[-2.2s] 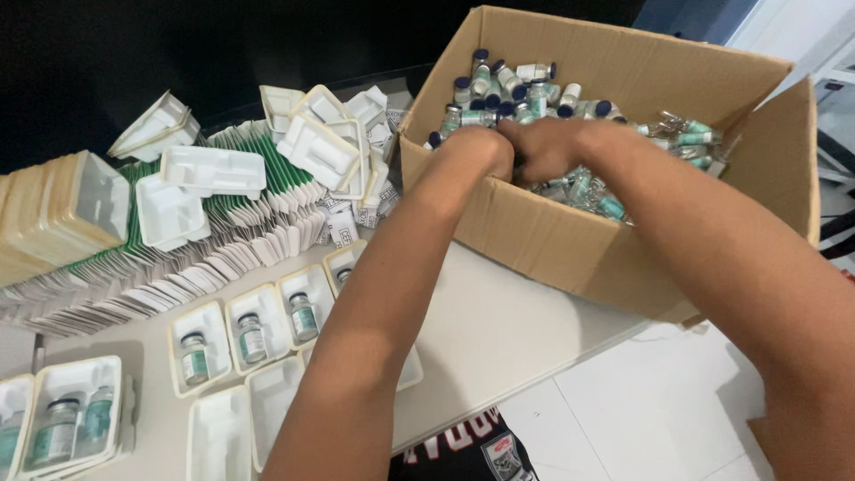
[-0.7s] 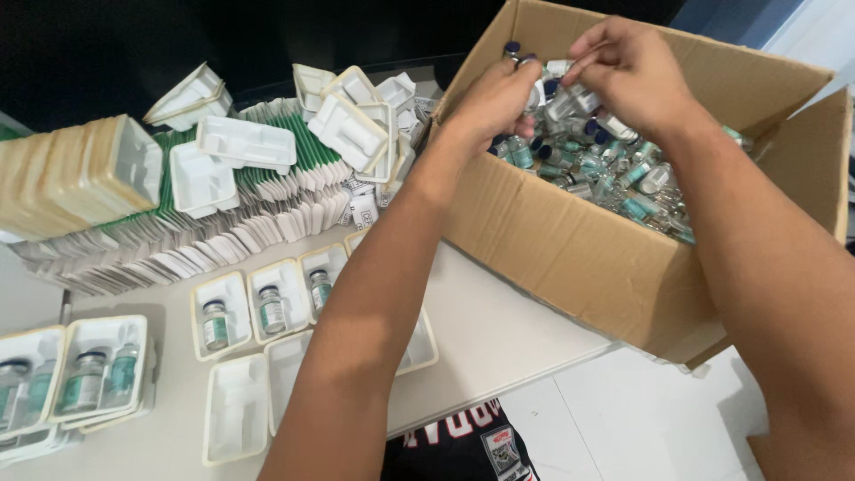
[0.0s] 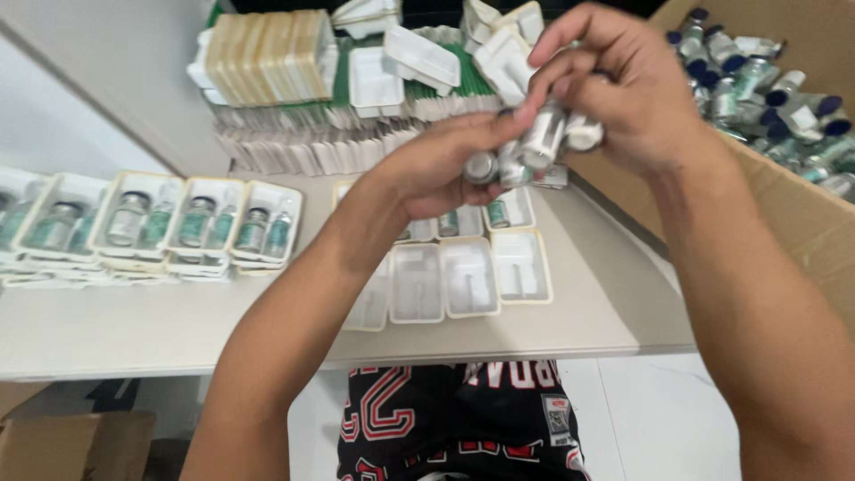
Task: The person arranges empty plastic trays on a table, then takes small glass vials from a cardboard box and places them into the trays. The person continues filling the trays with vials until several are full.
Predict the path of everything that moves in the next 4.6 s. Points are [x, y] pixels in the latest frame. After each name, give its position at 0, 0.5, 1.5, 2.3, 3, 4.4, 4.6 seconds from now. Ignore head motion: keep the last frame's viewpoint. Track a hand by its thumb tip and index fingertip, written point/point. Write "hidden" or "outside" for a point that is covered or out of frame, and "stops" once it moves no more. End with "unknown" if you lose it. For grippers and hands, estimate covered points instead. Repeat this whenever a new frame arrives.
glass vial with blue cap: [481, 167] [402, 224] [402, 279] [401, 301] [399, 319] [346, 306] [360, 290]
glass vial with blue cap: [513, 170] [418, 205] [417, 267] [420, 284] [423, 298] [395, 289] [402, 285]
glass vial with blue cap: [542, 134] [440, 174] [460, 254] [465, 285] hidden hidden [459, 267]
glass vial with blue cap: [583, 132] [487, 161] [499, 264] [518, 274] hidden [515, 263] [515, 263]
white plastic tray: [370, 294] [370, 294] [370, 294] [370, 294] [370, 294] [349, 295] [363, 281]
left hand: [525, 106]/[538, 146] [417, 175]/[430, 189] [460, 301]/[447, 212] [466, 320]/[452, 265] [413, 270]/[434, 267] [338, 339]/[342, 281] [366, 324]/[357, 292]
right hand: [559, 94]/[541, 58] [465, 132]/[476, 119] [446, 296]/[466, 220] [511, 312]/[507, 249] [429, 333]/[423, 249] [397, 334]/[393, 297] [403, 323]/[394, 296]

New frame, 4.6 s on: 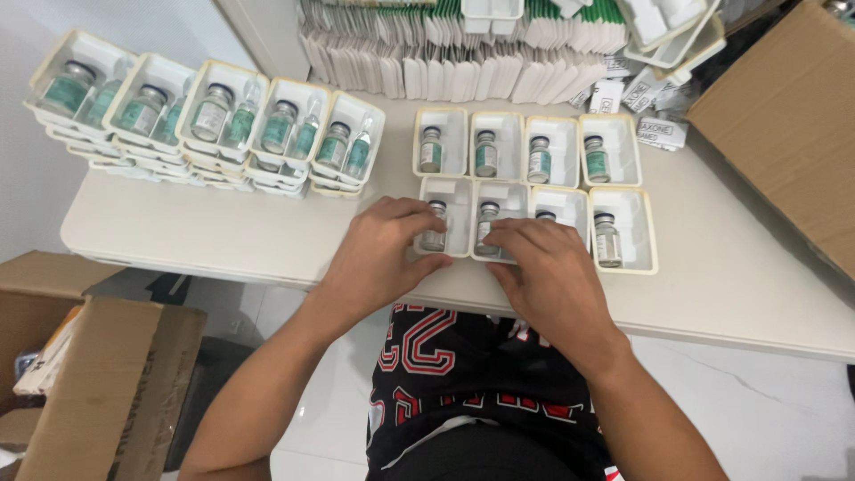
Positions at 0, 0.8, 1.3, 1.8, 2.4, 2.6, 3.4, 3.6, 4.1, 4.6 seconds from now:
glass vial with blue cap: [434, 227] hidden hidden [429, 198] stops
glass vial with blue cap: [488, 228] [501, 214] stops
white plastic tray: [444, 218] hidden hidden [437, 192] stops
left hand: [448, 264]/[443, 228] [511, 201]/[480, 140] [546, 176]/[545, 108] outside outside outside outside outside outside outside
right hand: [488, 269]/[486, 239] [552, 213]/[554, 161] [600, 203]/[620, 135] outside outside outside outside outside outside outside

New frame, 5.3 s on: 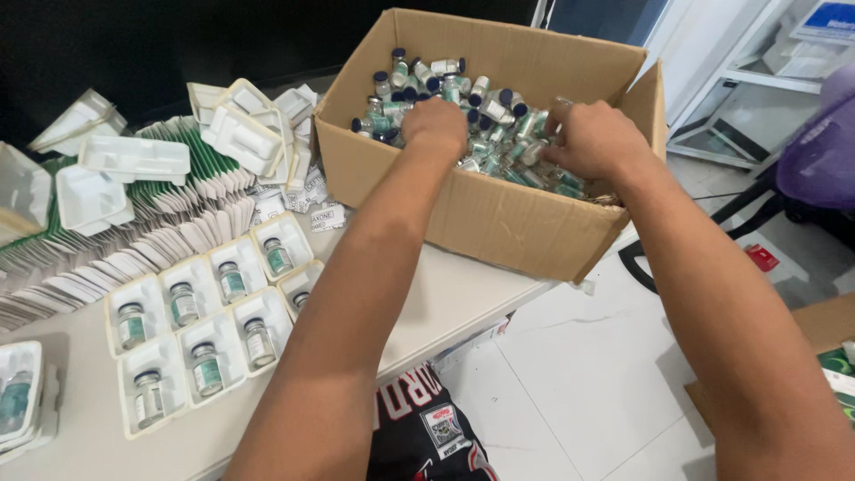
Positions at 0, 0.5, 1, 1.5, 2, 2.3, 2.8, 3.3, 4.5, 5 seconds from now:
bunch of glass ampoules: hidden hidden hidden hidden [529, 114] [531, 124] [516, 117] [509, 124] [525, 137] [527, 137]
left hand: [449, 130]/[447, 126] [458, 115]/[448, 110] [547, 136]/[531, 149] [520, 158]/[520, 155] [537, 131]/[527, 126] [547, 123]/[545, 129] [521, 103]/[525, 109] [510, 108]/[520, 114] [533, 151]/[537, 147] [532, 150]/[537, 149]
right hand: [546, 155]/[555, 132] [555, 208]/[544, 180] [568, 199]/[548, 176] [571, 200]/[540, 188] [545, 112]/[534, 100] [541, 109]/[540, 95] [550, 144]/[550, 123] [567, 210]/[554, 190] [568, 209]/[550, 198] [565, 206]/[555, 202]

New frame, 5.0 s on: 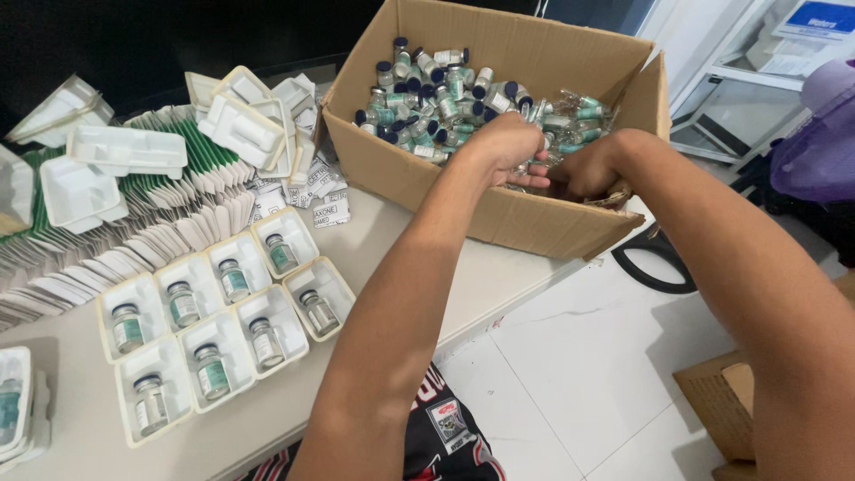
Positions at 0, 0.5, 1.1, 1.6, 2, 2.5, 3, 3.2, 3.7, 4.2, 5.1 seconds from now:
bunch of glass ampoules: [534, 134] [535, 134] [535, 133] [534, 133] [531, 132] [528, 129] [509, 109] [511, 109] [523, 126] [521, 117] [521, 112]
left hand: [540, 147]/[545, 147] [541, 147]/[546, 147] [545, 146]/[547, 147] [543, 146]/[546, 146] [539, 148]/[542, 146] [534, 144]/[540, 142] [510, 123]/[514, 117] [514, 124]/[519, 124] [544, 137]/[541, 133] [544, 139]/[547, 126] [547, 136]/[533, 129]
right hand: [570, 206]/[558, 201] [570, 206]/[552, 200] [569, 215]/[554, 207] [562, 216]/[553, 208] [557, 214]/[546, 213] [566, 219]/[545, 208] [539, 158]/[534, 156] [542, 143]/[538, 137] [544, 126]/[547, 134] [551, 105]/[541, 111] [557, 179]/[548, 168]

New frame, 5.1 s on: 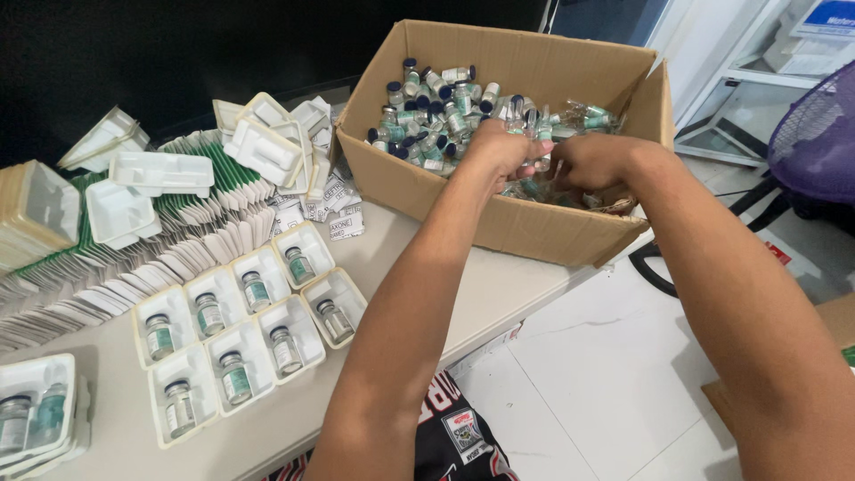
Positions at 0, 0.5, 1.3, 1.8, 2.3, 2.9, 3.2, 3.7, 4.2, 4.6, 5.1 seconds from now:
bunch of glass ampoules: [524, 123] [520, 95] [265, 263] [208, 261] [225, 273] [198, 280] [206, 285] [173, 278] hidden hidden hidden
glass ampoule with teal label: hidden hidden [285, 258] [253, 241] [293, 246] hidden hidden hidden hidden hidden hidden
glass ampoule with teal label: hidden hidden hidden hidden hidden [216, 288] [246, 278] [250, 281] [246, 284] [248, 282] [253, 280]
left hand: [549, 145]/[536, 139] [545, 118]/[534, 111] [297, 266]/[298, 258] [231, 258]/[233, 252] [245, 268]/[253, 271] [208, 260]/[225, 261] [229, 282]/[211, 284] [195, 273]/[171, 281] [167, 314]/[130, 304] [181, 316]/[145, 303] [175, 322]/[151, 303]
right hand: [562, 186]/[553, 176] [559, 116]/[558, 98] [291, 296]/[267, 246] [265, 260]/[235, 224] [303, 268]/[288, 242] [235, 303]/[202, 266] [265, 298]/[247, 265] [267, 302]/[252, 272] [267, 300]/[259, 276] [260, 294]/[246, 275] [261, 294]/[253, 273]

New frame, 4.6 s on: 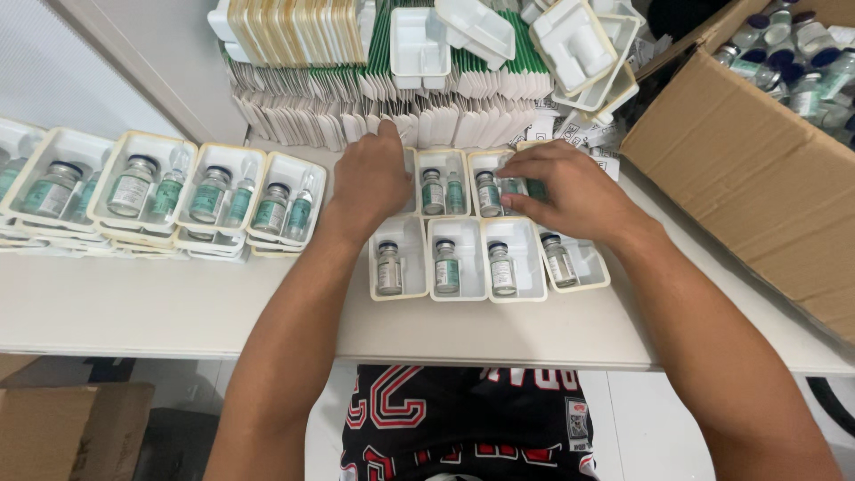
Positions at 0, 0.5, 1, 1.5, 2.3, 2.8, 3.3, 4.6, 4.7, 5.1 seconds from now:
left hand: [406, 175]/[387, 145] [396, 177]/[389, 148] [412, 150]/[396, 129] [414, 172]/[393, 142] [408, 181]/[408, 156] [489, 218]/[489, 166] [474, 195]/[474, 153] [450, 186]/[425, 158] [448, 189]/[415, 154] [449, 189]/[414, 156]
right hand: [508, 203]/[502, 175] [505, 202]/[503, 176] [517, 172]/[510, 145] [518, 173]/[519, 141] [543, 161]/[540, 146] [511, 199]/[509, 170] [522, 183]/[520, 154] [537, 203]/[533, 163] [538, 196]/[532, 162] [544, 209]/[527, 175]

